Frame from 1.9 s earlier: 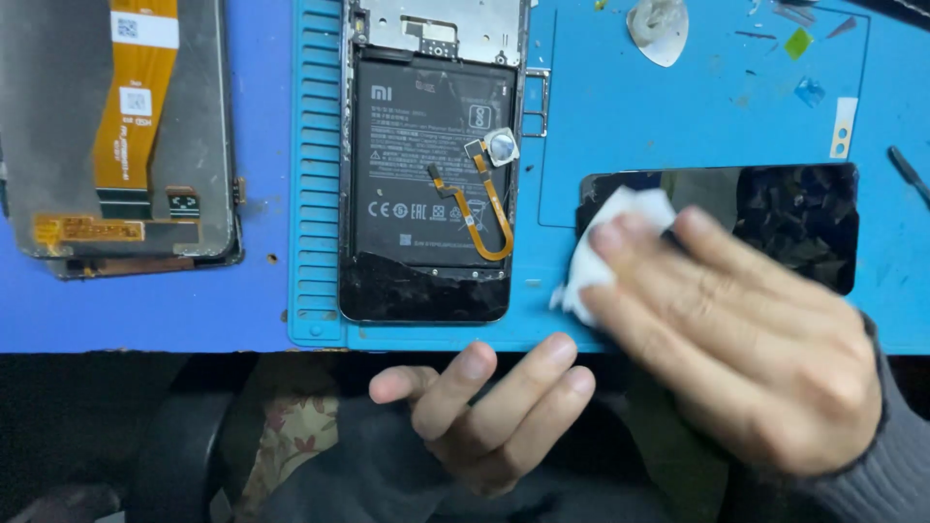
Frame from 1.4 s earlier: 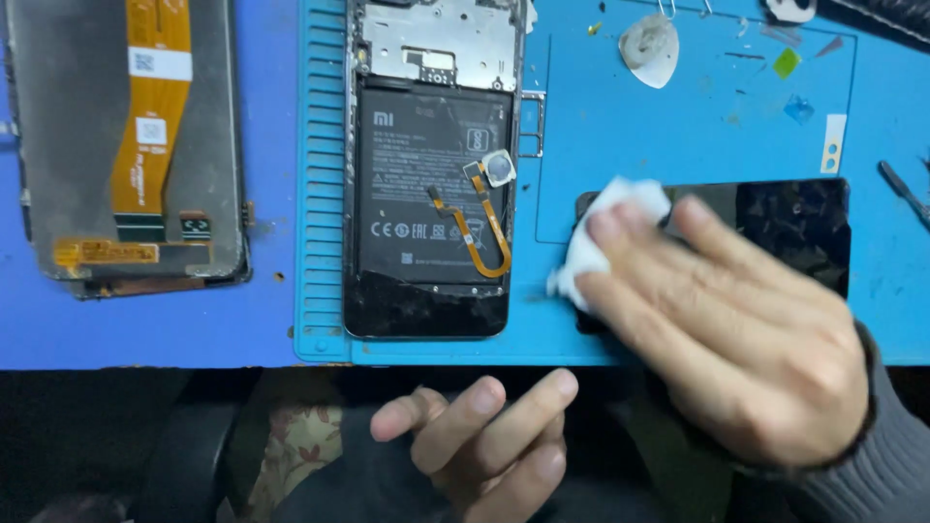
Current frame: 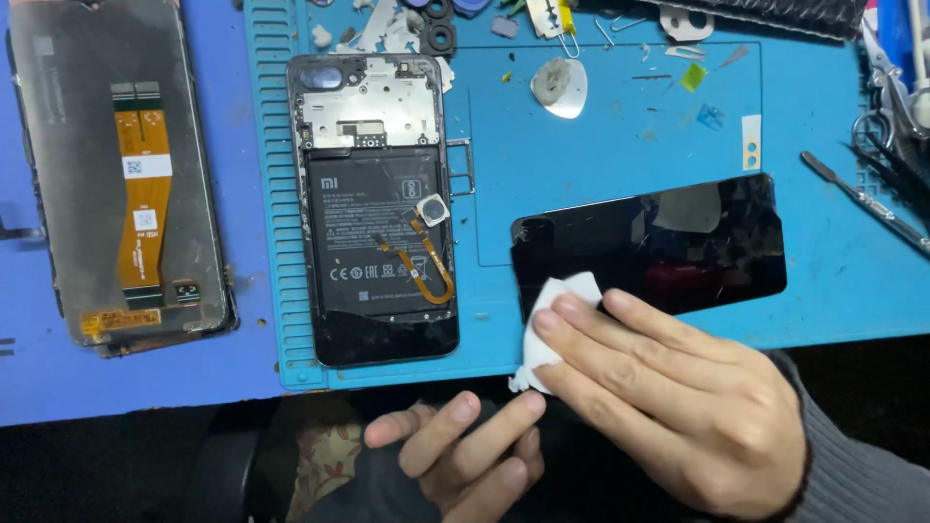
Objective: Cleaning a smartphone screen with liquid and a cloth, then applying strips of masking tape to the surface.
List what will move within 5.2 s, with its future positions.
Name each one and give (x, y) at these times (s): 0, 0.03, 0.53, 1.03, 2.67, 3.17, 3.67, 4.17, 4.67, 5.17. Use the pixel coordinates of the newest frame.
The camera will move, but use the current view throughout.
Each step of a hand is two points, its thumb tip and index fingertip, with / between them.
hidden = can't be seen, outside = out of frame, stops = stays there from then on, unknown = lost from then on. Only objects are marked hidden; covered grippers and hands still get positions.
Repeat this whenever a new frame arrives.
white cleaning cloth: (552, 325) (560, 327) (534, 330) (513, 340) (742, 252) (777, 273) (824, 292) (855, 296) (856, 301) (855, 304)
cracked black phone screen: (651, 254) (655, 261) (645, 265) (627, 268) (659, 263) (678, 256) (686, 261) (681, 262) (676, 262) (670, 264)
left hand: (508, 447)/(514, 450) (505, 443)/(508, 443) (510, 451)/(519, 455) (526, 299)/(525, 317) (507, 439)/(524, 443) (581, 456)/(570, 441) (594, 463)/(598, 461) (573, 461)/(590, 455) (584, 476)/(592, 476) (552, 498)/(563, 496)
right hand: (593, 391)/(540, 337) (611, 415)/(548, 354) (565, 379)/(526, 345) (535, 332)/(496, 290) (710, 332)/(665, 290) (745, 344)/(700, 284) (771, 340)/(729, 301) (782, 332)/(756, 299) (786, 362)/(741, 317) (787, 369)/(743, 309)

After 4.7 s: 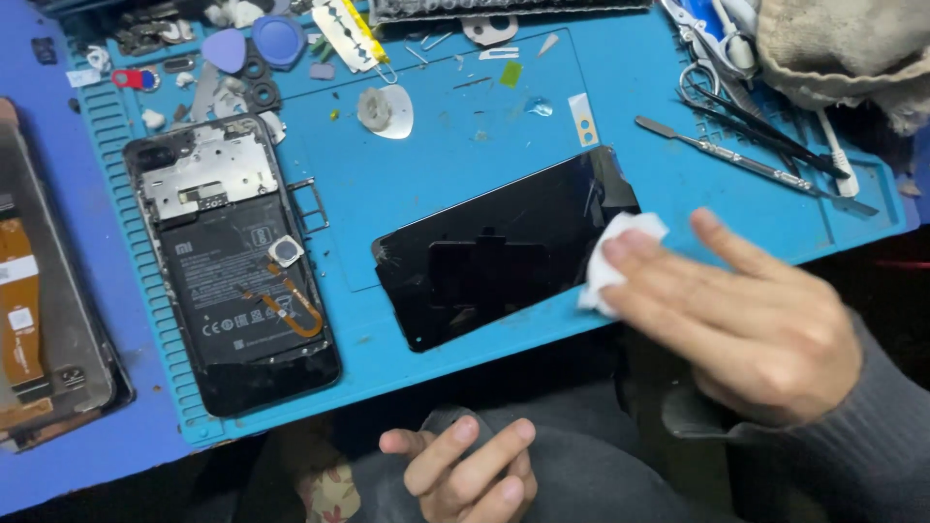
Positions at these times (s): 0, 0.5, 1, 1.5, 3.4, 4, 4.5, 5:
white cleaning cloth: (616, 256) (613, 246) outside outside outside stops
cracked black phone screen: (509, 248) (507, 253) (535, 242) (549, 254) (471, 253) stops
roll of masking tape: hidden hidden hidden hidden outside (443, 165) (494, 112) (517, 255)
left hand: (512, 467)/(527, 465) (482, 495)/(502, 491) (604, 303)/(609, 194) (590, 299)/(574, 146) outside unknown
right hand: (640, 319)/(595, 285) (646, 326)/(593, 277) outside outside (846, 445)/(874, 394) (523, 402)/(510, 240) (553, 335)/(543, 218) (637, 478)/(593, 319)

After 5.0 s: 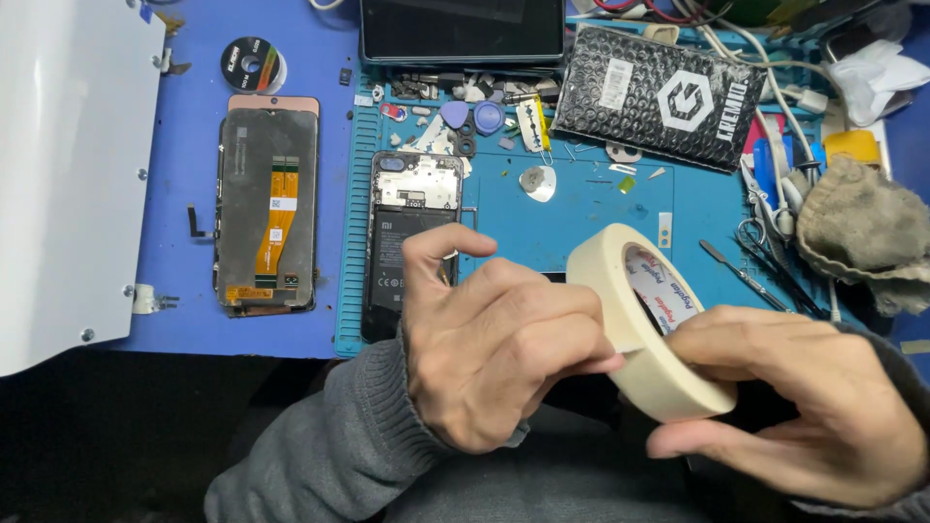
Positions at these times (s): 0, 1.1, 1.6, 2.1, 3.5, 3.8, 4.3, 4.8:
roll of masking tape: (650, 323) (743, 355) (804, 330) (792, 304) (763, 297) (764, 298) (762, 296) (758, 293)
strip of masking tape: hidden (610, 355) (601, 339) (591, 304) (579, 292) stops
left hand: (595, 338)/(607, 330) (569, 326)/(547, 344) (476, 292)/(464, 320) (493, 274)/(490, 295) (492, 274)/(486, 287) stops
right hand: (659, 459)/(660, 367) (685, 435)/(651, 346) (798, 375)/(754, 342) (761, 350)/(701, 290) (725, 331)/(664, 282) (724, 333)/(666, 283) (724, 328)/(665, 282) (721, 326)/(664, 279)

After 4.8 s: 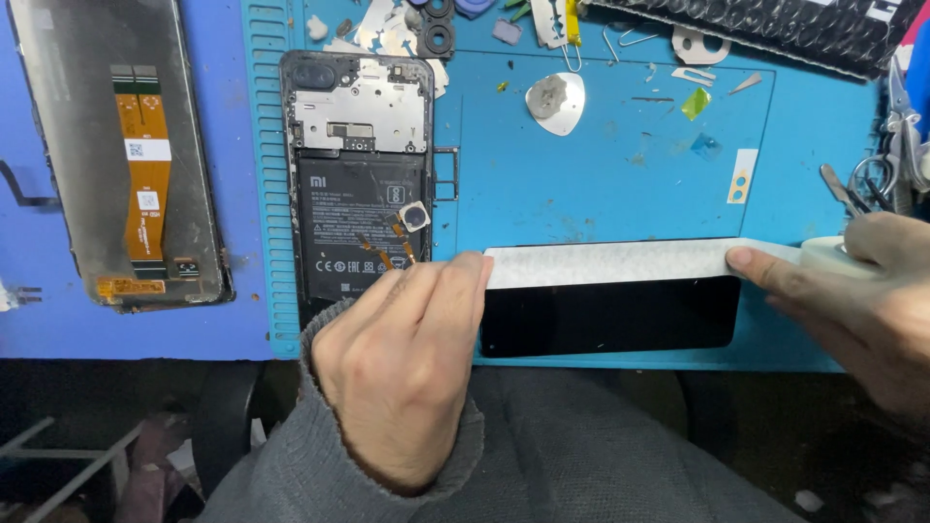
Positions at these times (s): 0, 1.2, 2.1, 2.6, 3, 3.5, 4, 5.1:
roll of masking tape: (866, 266) (857, 262) (832, 259) (826, 256) (819, 251) (817, 251) (805, 249) (808, 272)
left hand: (479, 264)/(475, 274) (480, 246)/(471, 284) (411, 282)/(464, 311) (427, 278)/(461, 296) (469, 268)/(445, 241) (585, 419)/(478, 259) (615, 418)/(506, 247) (745, 423)/(748, 252)
right hand: (793, 300)/(726, 235) (834, 258)/(743, 261) (801, 267)/(848, 269) (792, 278)/(728, 216) (776, 287)/(713, 222) (775, 286)/(718, 220) (793, 283)/(724, 211) (783, 256)/(835, 270)

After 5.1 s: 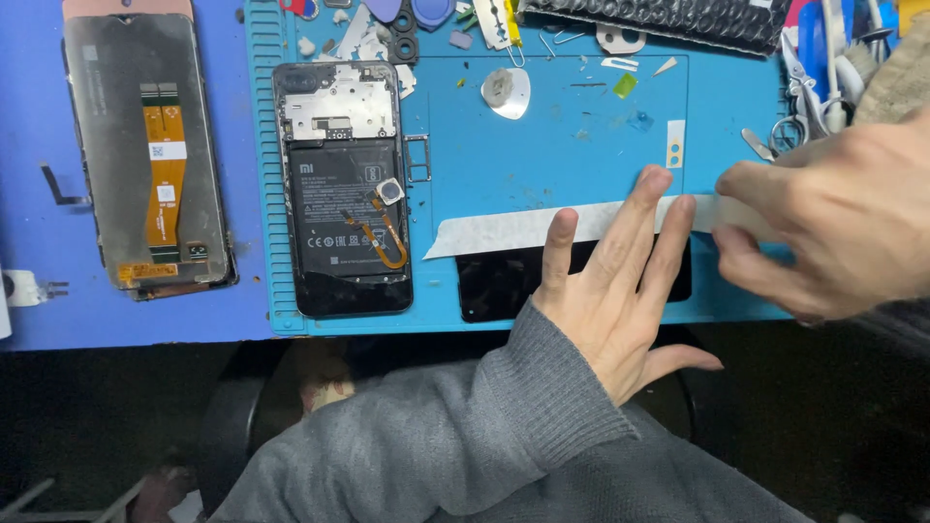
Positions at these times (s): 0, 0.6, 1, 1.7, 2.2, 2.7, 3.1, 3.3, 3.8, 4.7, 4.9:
roll of masking tape: (748, 221) hidden hidden hidden (919, 251) (894, 236) (928, 236) outside outside outside (896, 320)
strip of masking tape: (573, 225) (568, 226) (523, 233) (516, 221) (511, 221) (520, 229) (530, 231) (531, 236) (580, 221) stops
left hand: (720, 370)/(681, 194) (719, 374)/(673, 198) (663, 201)/(674, 142) (675, 189)/(681, 198) (676, 202)/(682, 210) (682, 214)/(686, 215) (692, 210)/(692, 220) (722, 204)/(711, 219) (749, 203)/(806, 106) (820, 278)/(787, 298) (851, 261)/(788, 271)
right hand: (726, 210)/(770, 216) (720, 227)/(794, 212) (707, 202)/(766, 179) (766, 186)/(772, 204) (746, 194)/(781, 241) (754, 194)/(749, 217) (772, 218)/(756, 248) (767, 260)/(754, 287) (827, 278)/(848, 255) outside/(873, 187) (810, 315)/(920, 177)

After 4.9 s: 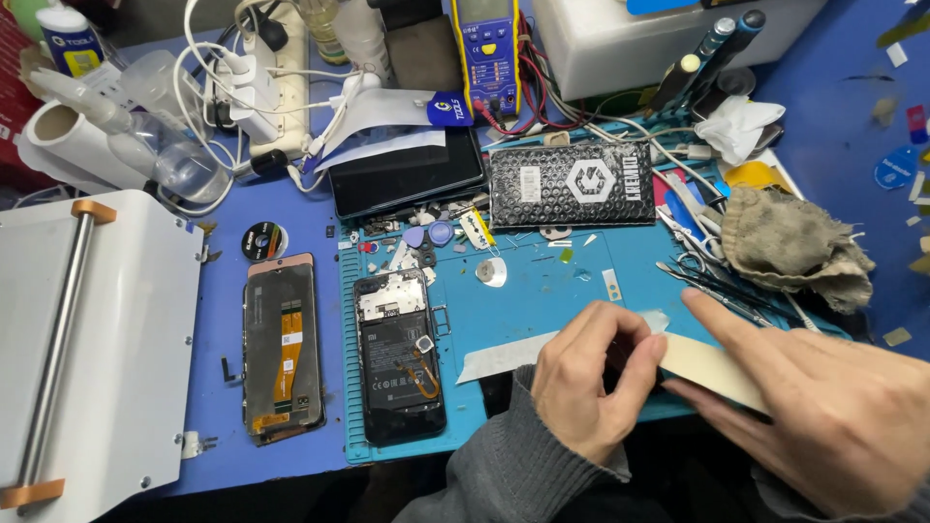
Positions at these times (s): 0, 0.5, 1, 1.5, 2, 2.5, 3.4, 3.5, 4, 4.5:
roll of masking tape: (727, 373) (707, 382) (698, 395) (742, 362) (711, 368) (698, 374) (773, 391) (744, 375) (791, 342) (811, 339)
left hand: (657, 339)/(641, 352) (550, 386)/(541, 398) (495, 435)/(489, 455) (560, 461)/(513, 356) (564, 379)/(538, 342) (506, 383)/(512, 377) (467, 414)/(475, 407) (463, 413)/(467, 396) (457, 404)/(423, 397) (457, 399)/(450, 381)
right hand: (688, 382)/(690, 289) (705, 451)/(636, 388) (681, 467)/(625, 410) (797, 452)/(684, 398) (707, 444)/(648, 383) (687, 448)/(628, 387) (799, 479)/(787, 490) (755, 453)/(673, 399) (774, 412)/(790, 392) (829, 366)/(765, 386)

